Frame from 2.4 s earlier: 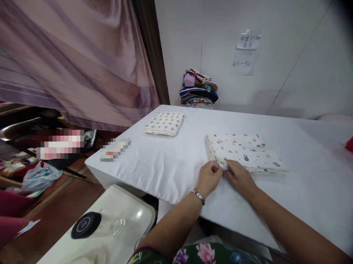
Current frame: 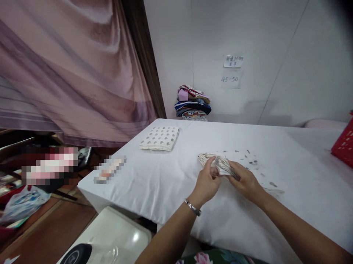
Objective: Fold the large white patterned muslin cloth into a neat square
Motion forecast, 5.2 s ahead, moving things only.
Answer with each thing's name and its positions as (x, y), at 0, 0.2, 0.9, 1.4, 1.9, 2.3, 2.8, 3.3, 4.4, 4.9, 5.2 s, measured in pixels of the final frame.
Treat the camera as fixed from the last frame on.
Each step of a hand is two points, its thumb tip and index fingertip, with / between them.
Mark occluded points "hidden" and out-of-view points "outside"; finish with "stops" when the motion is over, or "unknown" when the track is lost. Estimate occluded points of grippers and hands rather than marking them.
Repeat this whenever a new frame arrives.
white patterned muslin cloth: (238, 164) (237, 163) (238, 156) (257, 163) (230, 176) (229, 178) (230, 179) (231, 180) (230, 179) stops
left hand: (219, 178)/(217, 157) (217, 174)/(215, 154) (229, 151)/(228, 142) (218, 132)/(214, 129) (205, 151)/(203, 154) (203, 152)/(201, 146) (214, 154)/(215, 152) (212, 154)/(214, 156) (215, 150)/(213, 154) (216, 153)/(215, 150) (214, 163)/(209, 154)
right hand: (230, 175)/(224, 161) (233, 171)/(225, 160) (252, 173)/(260, 153) (311, 158)/(324, 131) (245, 157)/(246, 152) (248, 158)/(249, 150) (238, 156)/(234, 155) (240, 158)/(235, 159) (231, 157)/(226, 150) (223, 166)/(220, 152) (222, 166)/(220, 152)

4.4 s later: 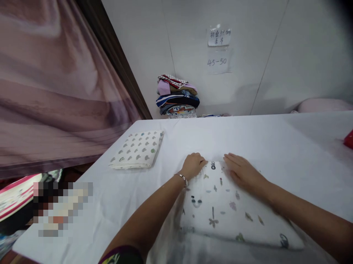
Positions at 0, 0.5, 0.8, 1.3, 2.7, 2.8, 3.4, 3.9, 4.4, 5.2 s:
white patterned muslin cloth: (231, 205) (228, 204) (228, 204) (228, 204) (230, 198) (230, 198) (237, 205) (218, 167) (218, 174) (219, 176)
left hand: (207, 161)/(205, 166) (209, 170)/(208, 164) (208, 184)/(200, 168) (212, 183)/(199, 165) (207, 169)/(207, 160) (207, 169)/(207, 160) (204, 166)/(205, 158) (198, 182)/(203, 177) (208, 203)/(206, 195) (208, 198)/(206, 198)
right hand: (229, 171)/(222, 161) (220, 183)/(214, 165) (219, 183)/(214, 164) (219, 182)/(214, 165) (241, 174)/(234, 166) (241, 175)/(235, 169) (259, 178)/(254, 167) (260, 176)/(244, 170) (258, 199)/(243, 188) (243, 193)/(237, 192)

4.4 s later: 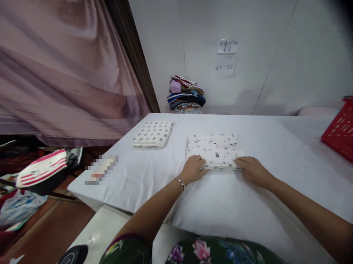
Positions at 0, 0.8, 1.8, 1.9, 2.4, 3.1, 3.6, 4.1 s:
left hand: (207, 169)/(206, 165) (207, 166)/(205, 167) (203, 168)/(203, 166) (203, 167)/(203, 166) (205, 166)/(206, 165) (213, 163)/(213, 166) (204, 167)/(203, 168) (192, 163)/(195, 163)
right hand: (244, 169)/(234, 162) (233, 164)/(229, 165) (244, 167)/(238, 163) (245, 167)/(239, 164) (243, 165)/(237, 163) (233, 163)/(229, 165) (237, 168)/(229, 165) (237, 170)/(230, 165)

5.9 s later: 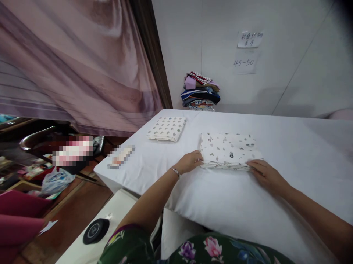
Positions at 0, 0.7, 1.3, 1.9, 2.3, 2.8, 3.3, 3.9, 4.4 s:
left hand: (202, 162)/(203, 163) (202, 162)/(203, 164) (203, 165)/(205, 163) (204, 165)/(205, 163) (205, 165)/(207, 164) (216, 164)/(215, 161) (218, 161)/(219, 163) (218, 165)/(219, 164) (214, 168)/(220, 165)
right hand: (252, 170)/(246, 165) (253, 171)/(246, 164) (267, 167)/(265, 160) (261, 162)/(272, 170) (262, 163)/(272, 172) (256, 164)/(250, 160) (243, 162)/(239, 165) (245, 166)/(239, 164) (259, 172)/(246, 164)

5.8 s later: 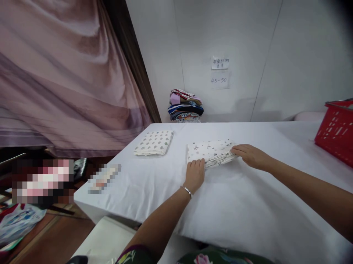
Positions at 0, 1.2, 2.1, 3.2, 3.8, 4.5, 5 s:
white patterned muslin cloth: (211, 153) (226, 175) (224, 175) (220, 164) (220, 169) (222, 172) (223, 172)
left hand: (200, 170)/(204, 160) (199, 165)/(197, 160) (198, 164)/(198, 161) (196, 164)/(196, 163) (194, 167)/(196, 163) stops
right hand: (244, 154)/(230, 153) (219, 144)/(211, 143) (214, 149)/(214, 144) (193, 170)/(195, 173) (204, 161)/(204, 156) (213, 152)/(216, 146) (231, 151)/(235, 148)

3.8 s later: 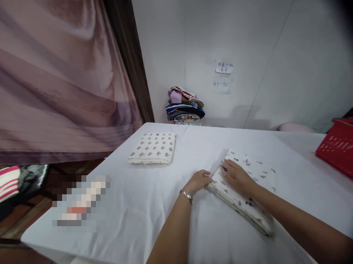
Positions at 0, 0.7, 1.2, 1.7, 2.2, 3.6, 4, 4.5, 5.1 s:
white patterned muslin cloth: (247, 185) (245, 187) (244, 186) (244, 186) (245, 189) (234, 133) (222, 173) (225, 174) (226, 174)
left hand: (213, 182)/(212, 175) (212, 182)/(211, 175) (211, 181)/(211, 174) (212, 181)/(211, 174) (212, 182)/(213, 174) (204, 143)/(211, 119) (207, 204)/(216, 191) (217, 197)/(216, 195) (212, 191)/(212, 195)
right hand: (224, 174)/(221, 167) (228, 162)/(229, 155) (247, 161)/(248, 157) (258, 162)/(256, 160) (232, 158)/(220, 158) (258, 127)/(255, 127) (258, 185)/(246, 184) (258, 191)/(246, 183) (245, 187)/(240, 189)

